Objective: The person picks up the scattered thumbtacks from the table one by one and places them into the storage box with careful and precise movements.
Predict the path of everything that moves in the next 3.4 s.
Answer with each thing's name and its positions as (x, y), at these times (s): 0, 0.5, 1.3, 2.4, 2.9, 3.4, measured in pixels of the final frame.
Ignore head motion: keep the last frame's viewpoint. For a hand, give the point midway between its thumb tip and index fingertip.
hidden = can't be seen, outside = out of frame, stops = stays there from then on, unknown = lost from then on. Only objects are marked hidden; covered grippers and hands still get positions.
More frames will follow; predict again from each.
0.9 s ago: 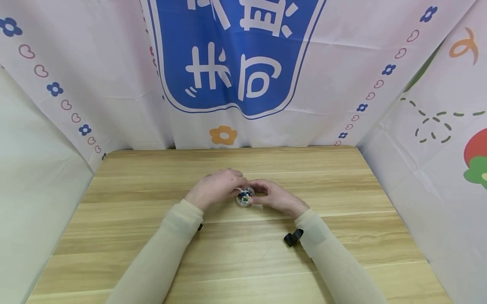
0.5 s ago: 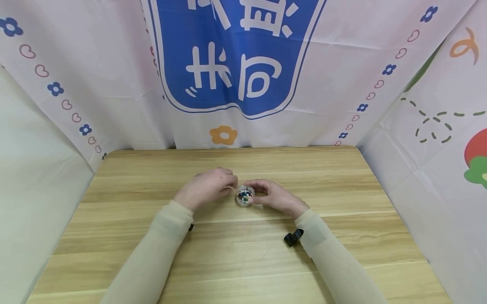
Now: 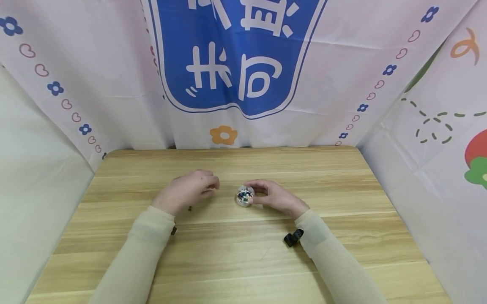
small dark metal thumbtack: (189, 208) (189, 208) (187, 207) (211, 199) (225, 192) hidden
left hand: (209, 193) (191, 201) (180, 209) (202, 200) (219, 195) (234, 195)

